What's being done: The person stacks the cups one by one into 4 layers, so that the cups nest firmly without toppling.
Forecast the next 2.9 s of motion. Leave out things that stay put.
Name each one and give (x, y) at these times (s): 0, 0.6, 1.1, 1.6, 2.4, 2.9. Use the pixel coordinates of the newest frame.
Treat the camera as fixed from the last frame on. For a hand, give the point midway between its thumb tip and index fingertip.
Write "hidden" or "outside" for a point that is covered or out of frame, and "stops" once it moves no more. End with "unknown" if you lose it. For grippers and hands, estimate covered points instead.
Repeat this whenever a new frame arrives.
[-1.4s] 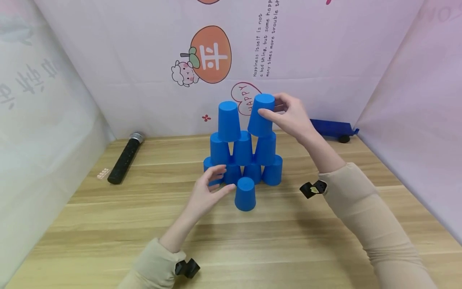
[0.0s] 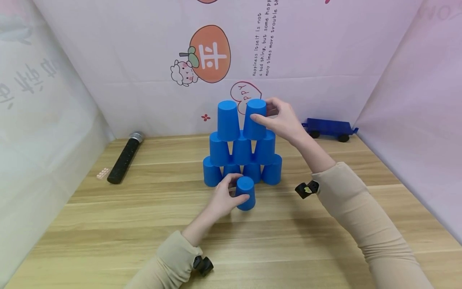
blue plastic cup: (245, 193) (246, 194) (245, 194) (234, 181) (216, 114) (234, 87)
left hand: (250, 185) (250, 185) (250, 184) (238, 171) (218, 98) (236, 67)
right hand: (261, 111) (261, 111) (268, 109) (290, 121) (283, 160) (277, 164)

